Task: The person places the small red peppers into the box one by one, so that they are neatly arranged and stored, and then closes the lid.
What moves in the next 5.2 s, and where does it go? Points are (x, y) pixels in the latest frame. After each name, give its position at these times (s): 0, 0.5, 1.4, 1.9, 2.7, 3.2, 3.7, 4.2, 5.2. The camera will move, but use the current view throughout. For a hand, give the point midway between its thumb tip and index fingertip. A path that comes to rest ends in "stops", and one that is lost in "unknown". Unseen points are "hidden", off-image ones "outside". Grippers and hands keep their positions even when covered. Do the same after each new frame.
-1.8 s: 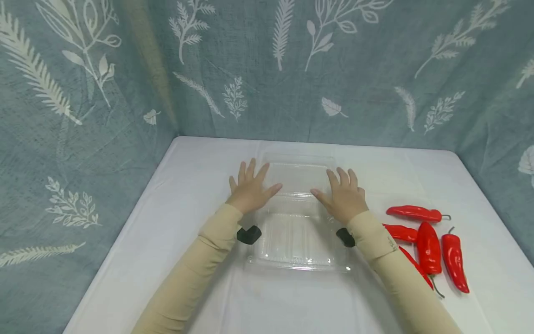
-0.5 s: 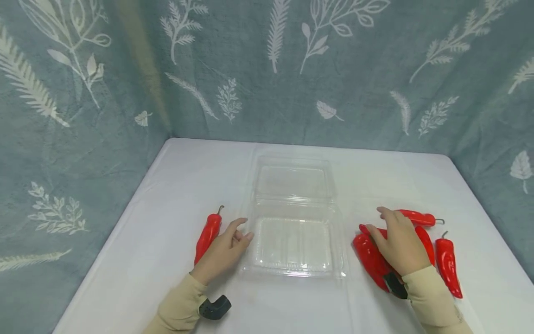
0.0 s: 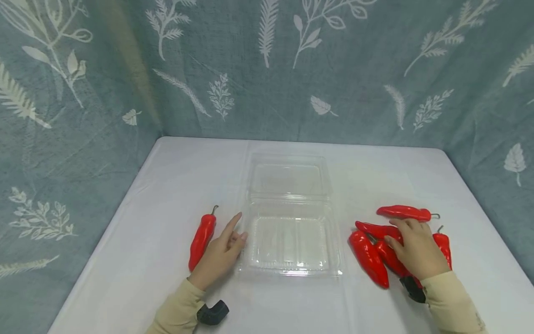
red pepper: (381, 232) (379, 231) (377, 228) (376, 221) (369, 208) (365, 201) (345, 200) (331, 197) (297, 204)
right hand: (372, 232) (369, 232) (367, 230) (362, 224) (356, 210) (353, 203) (335, 200) (323, 198) (297, 203)

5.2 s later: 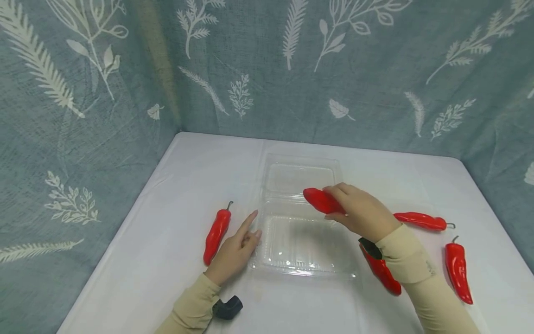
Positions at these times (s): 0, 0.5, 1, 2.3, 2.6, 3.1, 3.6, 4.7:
red pepper: (325, 201) (305, 209) (298, 213) (294, 219) (295, 220) (294, 219) (294, 220) (300, 223)
right hand: (313, 204) (298, 211) (291, 214) (292, 221) (291, 222) (292, 221) (292, 221) (308, 221)

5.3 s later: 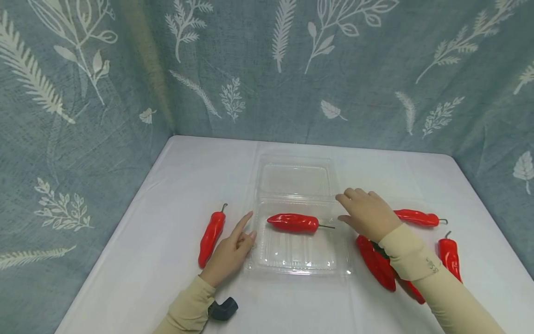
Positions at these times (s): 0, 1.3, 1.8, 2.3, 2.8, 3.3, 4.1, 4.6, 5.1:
red pepper: (415, 217) (415, 217) (415, 217) (404, 216) stops
right hand: (326, 209) (377, 211) (388, 216) (388, 216) (387, 219) (388, 219) (384, 221) stops

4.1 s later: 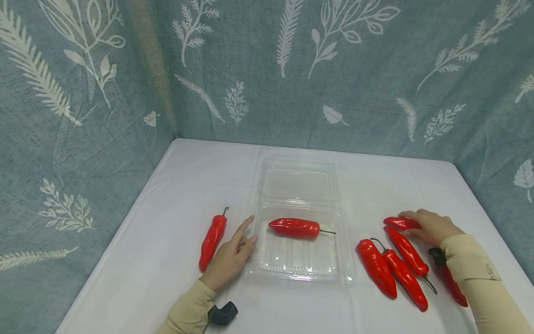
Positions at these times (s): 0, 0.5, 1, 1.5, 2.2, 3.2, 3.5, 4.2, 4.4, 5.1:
red pepper: (406, 224) (405, 223) (406, 222) (405, 215) (390, 205) (347, 196) (332, 198) (301, 213) (296, 221) (287, 235)
right hand: (386, 226) (385, 227) (385, 225) (385, 219) (373, 208) (332, 199) (318, 201) (291, 216) (287, 221) (283, 230)

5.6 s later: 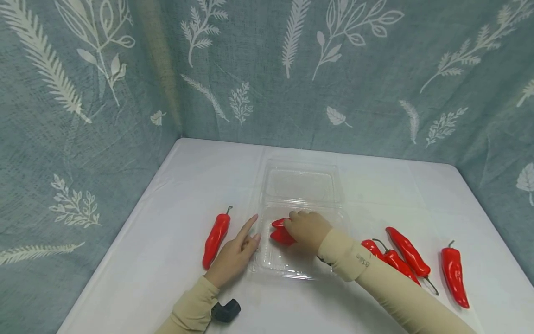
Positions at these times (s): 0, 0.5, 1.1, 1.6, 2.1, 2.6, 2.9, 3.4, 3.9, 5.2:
red pepper: (288, 237) (287, 238) (287, 239) (288, 238) (290, 240) (298, 241) stops
red pepper: (454, 276) (454, 276) (454, 276) (454, 276) (454, 276) (454, 276) (454, 276) (454, 276) (454, 276) (465, 260)
right hand: (280, 233) (279, 233) (281, 231) (284, 227) (282, 231) (307, 223) (339, 220) (382, 236) (425, 254) (434, 255)

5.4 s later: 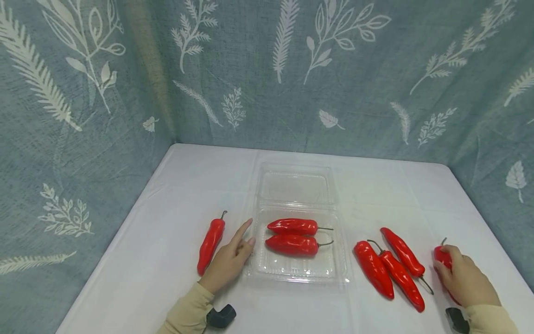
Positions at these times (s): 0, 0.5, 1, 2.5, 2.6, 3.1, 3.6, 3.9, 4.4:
red pepper: (446, 265) (444, 263) (446, 259) (364, 211) (356, 213) (314, 234) (289, 249) (286, 256) (284, 263)
right hand: (423, 256) (424, 259) (427, 253) (346, 204) (337, 206) (299, 230) (281, 249) (275, 256) (271, 260)

